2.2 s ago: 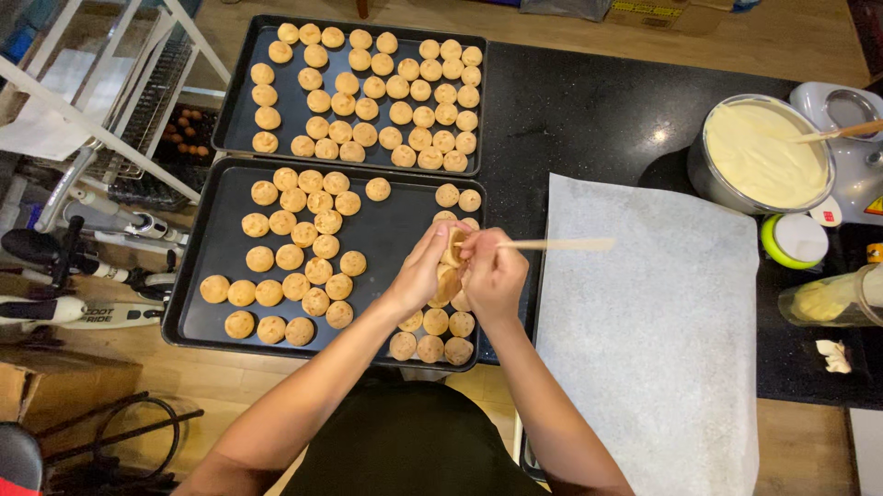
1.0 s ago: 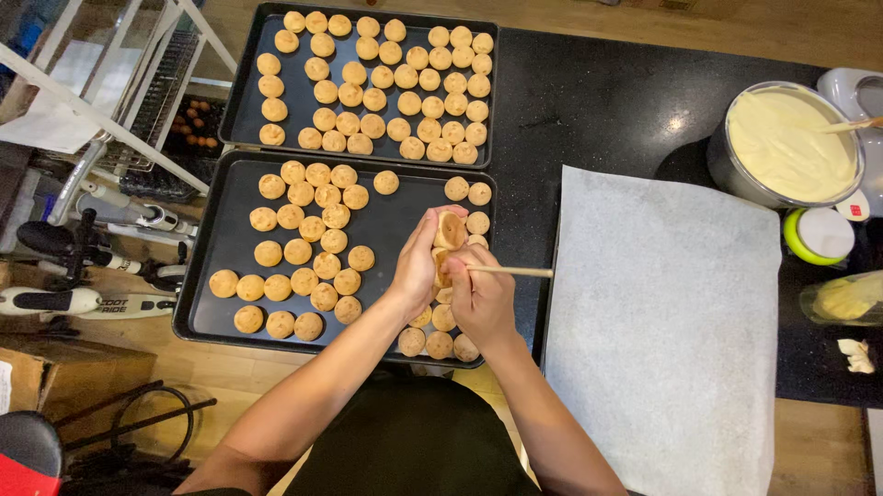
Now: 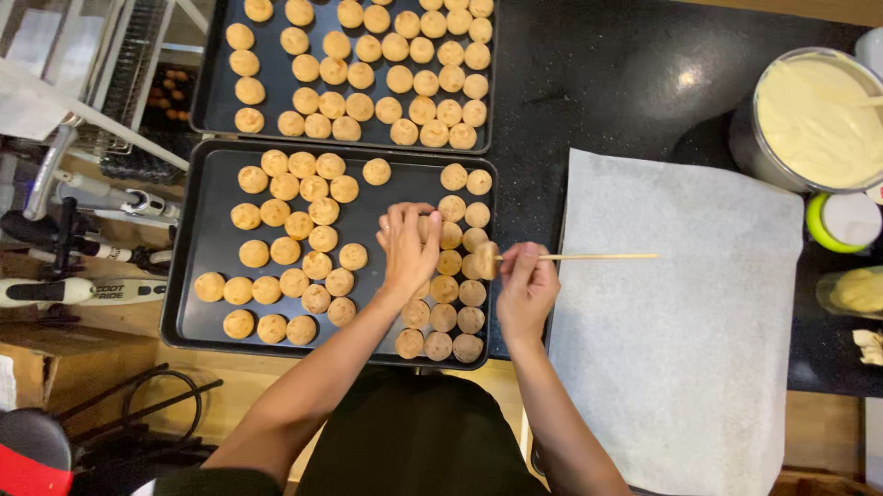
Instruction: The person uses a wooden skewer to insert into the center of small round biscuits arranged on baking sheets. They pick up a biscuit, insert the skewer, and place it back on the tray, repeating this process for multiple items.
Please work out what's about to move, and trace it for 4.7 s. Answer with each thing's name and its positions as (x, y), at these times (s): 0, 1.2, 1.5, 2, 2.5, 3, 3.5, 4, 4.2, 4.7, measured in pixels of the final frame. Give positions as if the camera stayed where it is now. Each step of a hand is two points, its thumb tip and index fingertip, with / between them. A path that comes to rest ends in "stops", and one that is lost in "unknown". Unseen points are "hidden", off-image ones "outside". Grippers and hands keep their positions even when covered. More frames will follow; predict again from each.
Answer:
wooden skewer: (573, 256) (515, 259) (514, 223) (534, 247) (576, 264) (552, 250) (512, 200) (544, 188) (547, 230) (525, 237)
small round biscuit: (484, 259) (439, 258) (451, 256) (445, 245) (424, 242) stops
small round biscuit: (377, 171) (377, 171) (377, 171) (377, 171) (377, 171) (403, 185) (441, 206) (450, 215) (453, 218) (461, 226)
small round biscuit: (344, 189) (344, 189) (344, 189) (344, 189) (344, 189) (380, 212) (436, 247) (446, 257) (450, 261) (457, 268)
left hand: (439, 220)/(433, 213) (432, 227)/(450, 250) (440, 234)/(450, 259) (431, 222)/(438, 233) (430, 192)/(404, 176) (403, 183)/(386, 169) (421, 186)/(457, 191) (452, 213)/(470, 215) (430, 195)/(466, 201) (450, 204)/(480, 212)
right hand: (529, 247)/(508, 258) (461, 250)/(448, 260) (475, 233)/(459, 258) (504, 236)/(482, 252) (550, 253)/(526, 268) (520, 246)/(500, 264) (457, 193)/(455, 206) (500, 196)/(481, 224) (492, 213)/(474, 225) (480, 221)/(472, 234)

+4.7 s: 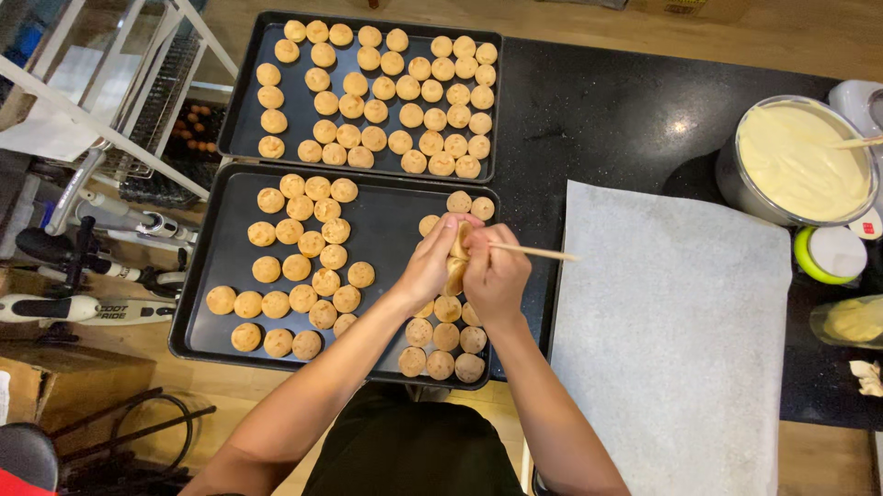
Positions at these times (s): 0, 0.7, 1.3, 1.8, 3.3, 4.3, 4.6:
wooden skewer: (519, 249) (525, 268) (519, 299) (524, 304) (513, 237) (483, 242) (413, 214)
small round biscuit: (459, 238) (447, 233) (450, 241) (465, 253) (389, 189) stops
small round biscuit: (454, 276) (446, 270) (448, 277) hidden (406, 186) stops
small round biscuit: (344, 190) (344, 190) (344, 190) (344, 190) (333, 184) (356, 202) (367, 211)
small round biscuit: (327, 209) (327, 209) (327, 209) (327, 209) hidden (335, 218) (314, 245)
left hand: (450, 219)/(478, 227) (423, 215)/(458, 217) (427, 223)/(458, 226) (449, 229)/(472, 230) (356, 197)/(328, 175) (358, 184)/(367, 181) (347, 195)/(382, 196)
right hand: (476, 233)/(469, 246) (468, 255)/(462, 270) (466, 275)/(460, 285) (489, 281)/(478, 288) (480, 230)/(464, 245) (432, 235)/(419, 250) (378, 199)/(374, 209)

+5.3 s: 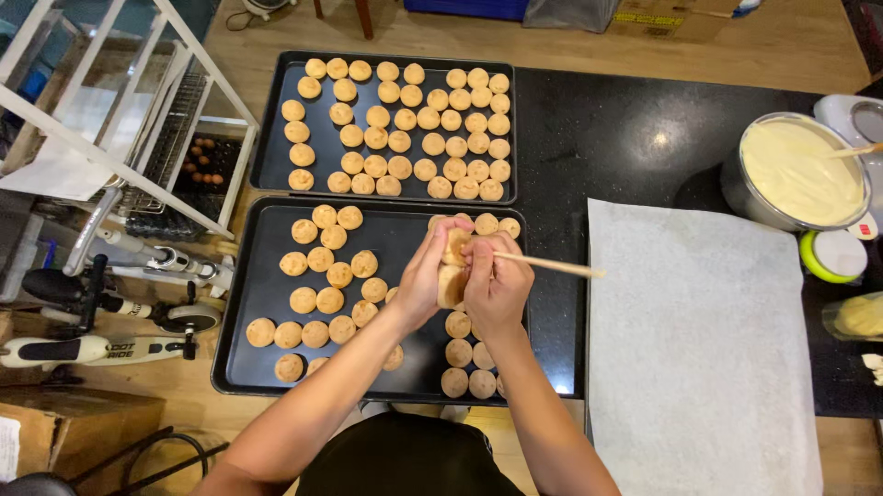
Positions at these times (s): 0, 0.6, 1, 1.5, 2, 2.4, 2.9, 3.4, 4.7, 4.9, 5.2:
wooden skewer: (535, 262) (524, 216) (526, 277) (545, 277) (539, 294) (559, 301) (514, 286) (541, 254) (544, 279) (520, 288) (505, 318)
small round biscuit: (457, 247) (464, 251) (461, 243) (466, 252) (453, 247) (444, 243) (435, 240) stops
small round biscuit: (451, 285) (463, 285) (454, 277) (465, 285) (439, 273) (436, 268) stops
small round biscuit: (364, 263) (364, 263) (364, 263) (364, 263) (364, 263) (364, 263) (374, 256) (405, 241) (440, 253) (447, 249) (445, 248)
small round biscuit: (374, 289) (374, 289) (374, 289) (374, 289) (374, 289) (374, 289) (390, 282) (406, 274) (433, 287) (439, 283) (446, 282)
left hand: (438, 226)/(470, 230) (453, 232)/(477, 235) (437, 225)/(467, 228) (441, 232)/(473, 236) (430, 236)/(423, 242) (455, 234)/(430, 230) (390, 271)/(377, 241) (382, 231)/(404, 228) (418, 239)/(449, 238) (421, 237)/(453, 238) (424, 236)/(447, 231)
right hand: (477, 242)/(468, 254) (482, 231)/(475, 238) (483, 272)/(469, 281) (497, 273)/(477, 292) (501, 280)/(485, 293) (513, 294)/(500, 308) (478, 286)/(466, 303) (486, 246)/(471, 259) (501, 260)/(484, 271) (479, 280)/(470, 285) (458, 285)/(454, 292)

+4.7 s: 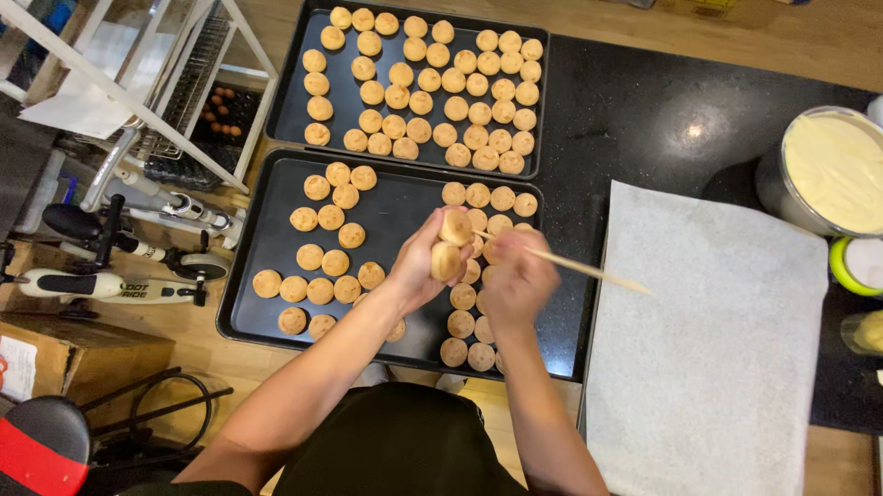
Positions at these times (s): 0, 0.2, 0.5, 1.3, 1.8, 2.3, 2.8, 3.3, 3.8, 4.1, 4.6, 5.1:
wooden skewer: (563, 262) (536, 269) (517, 298) (528, 258) (554, 293) (537, 279) (556, 261) (542, 251) (540, 253) (547, 245) (540, 251) (574, 320)
small round biscuit: (457, 226) (465, 222) (462, 221) (457, 238) (452, 248) (447, 257) stops
small round biscuit: (446, 260) (453, 256) (459, 256) (455, 267) (450, 277) (446, 287) stops
small round biscuit: (407, 265) (407, 265) (407, 265) (407, 265) (407, 265) (409, 271) (423, 245) (456, 251) (468, 251) (472, 263) (460, 261) (448, 259)
small round biscuit: (394, 292) (394, 292) (394, 292) (394, 292) (394, 292) (407, 287) (419, 281) (446, 290) (460, 289) (464, 300) (478, 308) (439, 296)
left hand: (435, 209)/(467, 211) (438, 207)/(471, 212) (441, 206)/(466, 204) (440, 226)/(456, 222) (468, 260)/(444, 250) (418, 280)/(409, 253) (405, 237)/(429, 232) (438, 237)/(462, 234) (454, 244)/(477, 239) (461, 248)/(480, 242) (476, 260)/(486, 256) (427, 245)/(458, 248)
right hand: (520, 238)/(501, 248) (494, 257)/(485, 261) (472, 260)/(466, 267) (482, 258)/(469, 273) (516, 280)/(499, 294) (503, 272)/(488, 288) (499, 244)/(484, 254) (497, 233)/(484, 249) (493, 244)/(484, 258) (492, 243)/(482, 255) (501, 253)/(493, 267) (516, 290)/(494, 303)

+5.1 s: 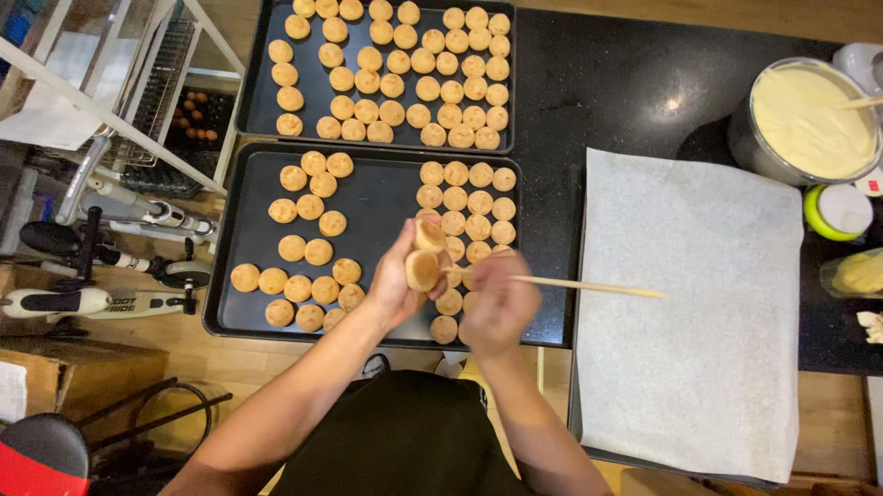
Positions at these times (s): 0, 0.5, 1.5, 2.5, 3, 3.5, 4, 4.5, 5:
wooden skewer: (555, 281) (465, 282) (540, 319) (566, 337) (544, 312) (546, 313) (536, 316) (546, 255) (528, 287)
small round biscuit: (429, 234) (395, 259) hidden (436, 304) stops
small round biscuit: (422, 270) (382, 290) (474, 315) (484, 333) hidden hidden hidden (455, 313) (477, 311)
small round biscuit: (380, 303) (380, 303) (380, 303) (380, 303) (380, 303) (387, 288) (393, 273) (399, 259) (415, 290)
left hand: (408, 221)/(440, 223) (379, 243)/(408, 244) (433, 285)/(428, 273) (475, 296)/(482, 313) (465, 298)/(467, 301) (420, 299)/(389, 279) (410, 275)/(393, 254) (389, 240)/(394, 236) (399, 260)/(425, 275)
right hand: (496, 256)/(475, 271) (424, 273)/(406, 287) (542, 306)/(516, 315) (521, 319)/(497, 328) (500, 318)/(487, 326) (509, 313)/(492, 327) (501, 317)/(484, 333) (493, 265)/(477, 278) (498, 283)/(481, 295)

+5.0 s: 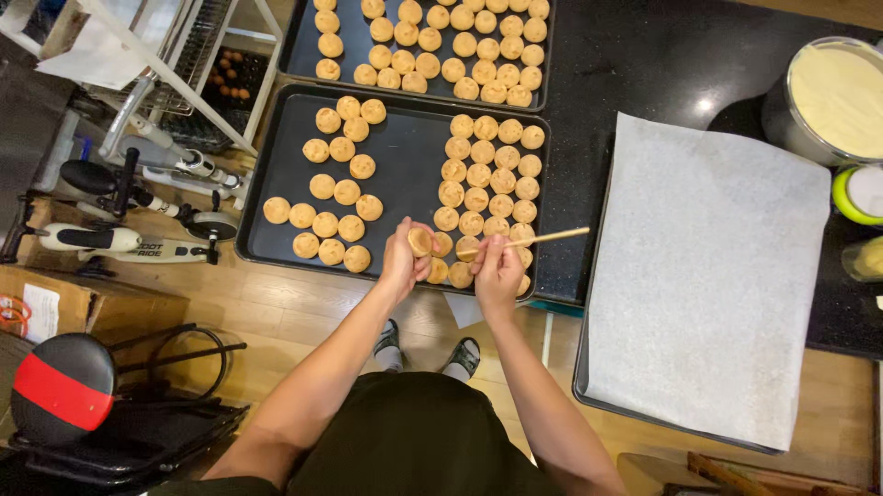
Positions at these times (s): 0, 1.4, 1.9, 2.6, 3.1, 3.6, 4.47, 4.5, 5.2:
wooden skewer: (524, 241) (520, 254) (515, 259) (586, 257) (605, 259) (562, 241) (489, 217) (489, 212) (487, 238)
small round biscuit: (468, 248) (468, 248) (468, 248) (468, 248) (470, 249) (472, 250) (423, 242) (421, 243) hidden
small round biscuit: (419, 241) (448, 252) hidden hidden (395, 268) (395, 268) (395, 268) (395, 268) hidden
left hand: (406, 216)/(429, 231) (439, 222)/(461, 239) (450, 230)/(458, 238) (408, 241)/(389, 239) (476, 250)/(475, 231) (460, 226)/(492, 242) (417, 211)/(436, 236) (415, 212)/(436, 235) (415, 208)/(418, 219)
right hand: (497, 236)/(480, 249) (464, 243)/(453, 255) (476, 249)/(466, 256) (551, 246)/(532, 261) (568, 251)/(548, 266) (517, 235)/(503, 250) (440, 219)/(433, 239) (441, 218)/(431, 239) (460, 226)/(444, 236)

